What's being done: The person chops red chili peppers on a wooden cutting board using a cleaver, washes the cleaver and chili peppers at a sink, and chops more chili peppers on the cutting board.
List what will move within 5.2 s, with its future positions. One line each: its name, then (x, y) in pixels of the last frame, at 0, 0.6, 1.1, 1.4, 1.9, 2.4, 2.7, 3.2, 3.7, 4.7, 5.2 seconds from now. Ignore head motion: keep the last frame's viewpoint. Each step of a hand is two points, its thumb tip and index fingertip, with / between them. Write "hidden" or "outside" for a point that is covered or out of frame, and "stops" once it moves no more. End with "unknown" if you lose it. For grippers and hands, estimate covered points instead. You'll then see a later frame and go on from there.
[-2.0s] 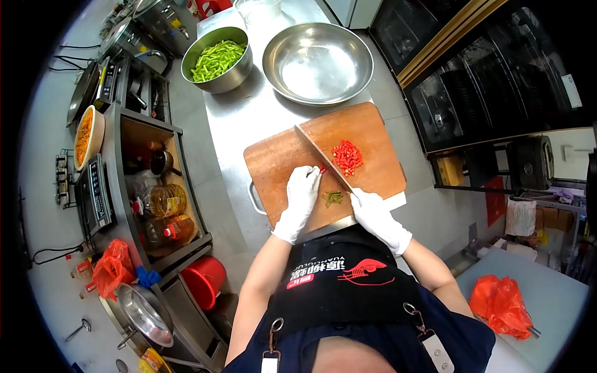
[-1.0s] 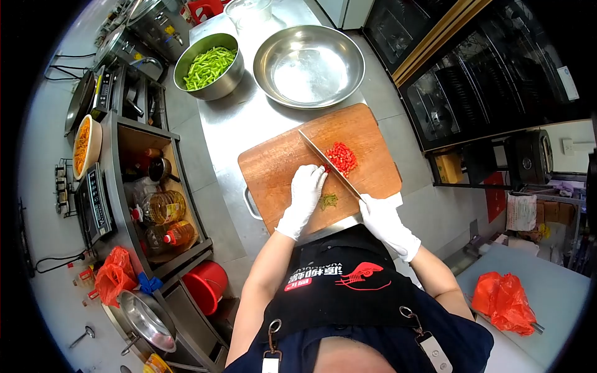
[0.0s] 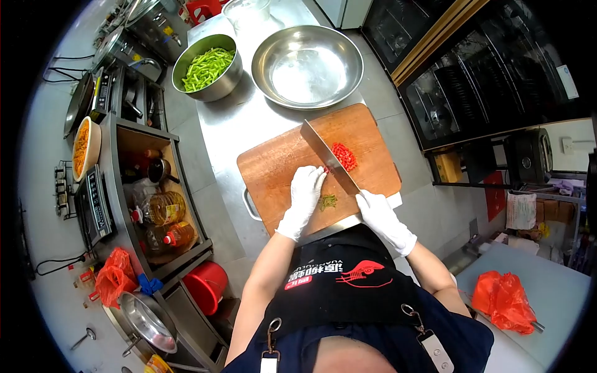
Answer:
steel cleaver: (327, 156) (319, 155) (323, 158) (322, 160) (320, 159) (321, 154) (317, 160) (309, 158) (332, 154) (327, 155) (316, 158)
right hand: (358, 197)/(358, 197) (351, 195)/(354, 200) (358, 201)/(357, 199) (355, 202)/(357, 205) (356, 201)/(356, 201) (350, 193)/(351, 195) (352, 202)/(352, 201) (340, 197)/(343, 199) (363, 199)/(361, 196) (357, 196)/(357, 199) (348, 198)/(351, 202)

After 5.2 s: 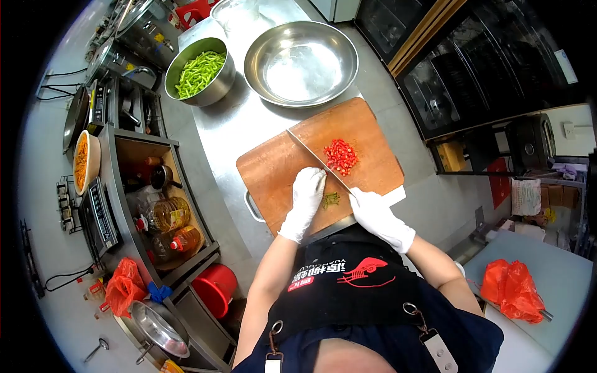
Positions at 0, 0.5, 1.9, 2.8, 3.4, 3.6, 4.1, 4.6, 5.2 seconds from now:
steel cleaver: (315, 157) (325, 155) (318, 159) (327, 156) (323, 160) (321, 160) (329, 157) (320, 162) (315, 165)
left hand: (324, 176)/(323, 173) (322, 181)/(319, 176) (320, 179)/(320, 175) (323, 203)/(321, 200) (322, 175)/(319, 175) (322, 175)/(319, 175) (323, 177)/(318, 175) (320, 175)/(318, 175) (319, 174)/(317, 176)
right hand: (350, 196)/(353, 199) (361, 197)/(359, 194) (357, 200)/(355, 195) (358, 191)/(359, 194) (362, 200)/(360, 198) (360, 199)/(359, 199) (363, 197)/(363, 197) (362, 200)/(359, 196) (356, 200)/(358, 201)

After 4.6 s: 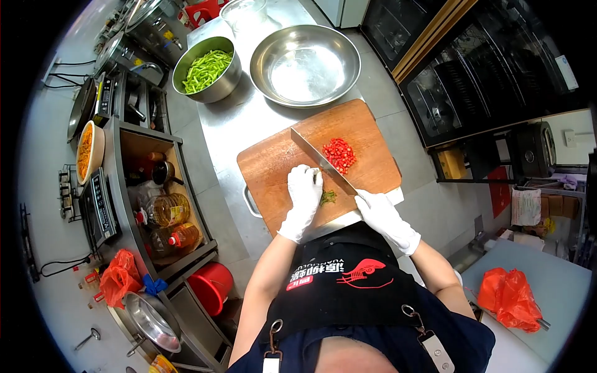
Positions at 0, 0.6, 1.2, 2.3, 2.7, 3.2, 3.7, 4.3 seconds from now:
steel cleaver: (319, 159) (314, 162) (324, 158) (328, 173) (326, 178) (315, 196) (315, 174) (304, 186)
left hand: (319, 173)/(316, 174) (317, 173)/(315, 174) (316, 196)/(315, 190) (255, 266)/(248, 259) (249, 268)/(245, 261) (242, 275)/(239, 269) (248, 271)/(245, 264) (284, 246)/(274, 237)
right hand: (359, 199)/(356, 195) (353, 199)/(355, 200) (360, 198)/(359, 196) (370, 203)/(371, 199) (374, 204)/(372, 195) (350, 225)/(350, 214) (350, 216)/(353, 202) (352, 205)/(348, 193)

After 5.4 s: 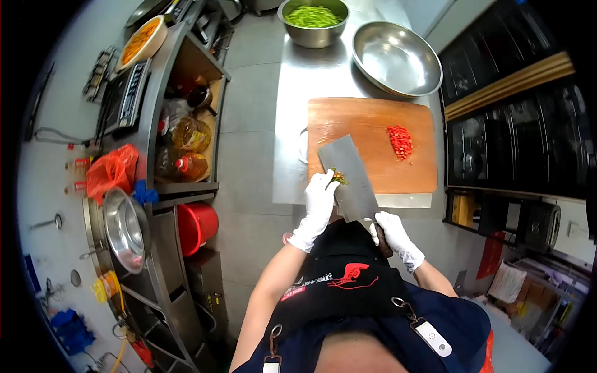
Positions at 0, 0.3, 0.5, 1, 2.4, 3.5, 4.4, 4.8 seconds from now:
steel cleaver: (348, 177) (242, 228) (182, 277) (151, 332) (140, 361) (136, 226) (209, 187) (284, 161)
pile of green chili stems: (339, 177) (240, 225) (186, 271) (160, 331) (158, 367) hidden hidden hidden
left hand: (336, 182)/(333, 172) (235, 237)/(224, 230) (183, 285)/(174, 282) (163, 333)/(160, 333) (159, 370)/(158, 371) (139, 233)/(132, 229) (139, 216)/(138, 210) (144, 218)/(139, 213)
right hand: (377, 214)/(371, 225) (284, 254)/(286, 264) (217, 291)/(227, 299) (155, 324)/(164, 328) (142, 356)/(146, 357) (159, 258)/(164, 266) (221, 231)/(217, 242) (296, 205)/(288, 216)

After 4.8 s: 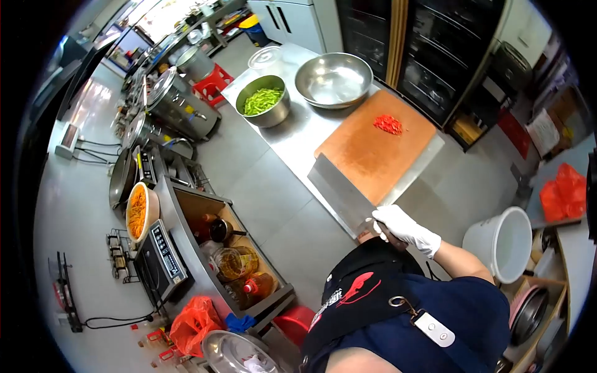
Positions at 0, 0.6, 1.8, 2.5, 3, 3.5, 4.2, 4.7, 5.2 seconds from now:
steel cleaver: (340, 194) (328, 209) (307, 215) (429, 117) (413, 122) (413, 118) (410, 128) (390, 139) (392, 133)
pair of red chili peppers: (245, 361) (245, 361) hidden (376, 148) (379, 147) (378, 149) stops
left hand: (253, 343)/(244, 343) outside/(245, 372) (219, 332)/(213, 330) (378, 151)/(374, 147) (381, 150)/(377, 145) (382, 153)/(373, 144) (376, 160)/(371, 153) (379, 159)/(372, 151) (377, 158)/(369, 147)
right hand: (373, 212)/(375, 226) (356, 212)/(359, 223) (340, 233)/(349, 244) (451, 150)/(449, 158) (431, 151)/(428, 155) (439, 147)/(435, 150) (439, 155)/(435, 155) (426, 156)/(420, 154) (426, 158)/(422, 155)

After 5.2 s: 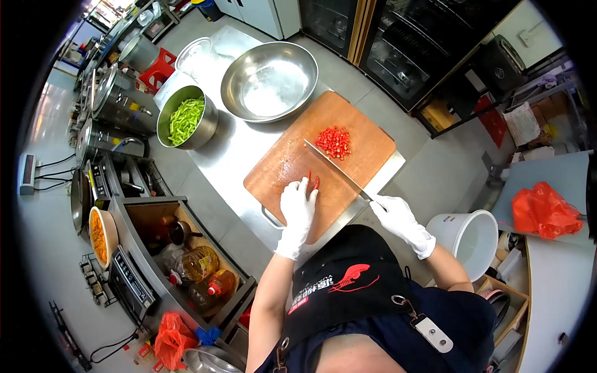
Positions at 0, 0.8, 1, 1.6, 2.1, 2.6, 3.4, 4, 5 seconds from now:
steel cleaver: (333, 168) (334, 149) (332, 152) (329, 155) (332, 158) (331, 157) stops
pair of red chili peppers: (313, 181) (326, 162) (326, 163) (325, 164) stops
left hand: (315, 192)/(305, 180) (325, 172)/(319, 164) (325, 172)/(319, 165) (326, 173)/(321, 168) stops
right hand: (373, 205)/(369, 196) (379, 179)/(375, 173) (381, 179)/(376, 174) (371, 181)/(375, 182) (376, 181)/(378, 181) (375, 179)/(376, 179) (371, 183)/(373, 181) stops

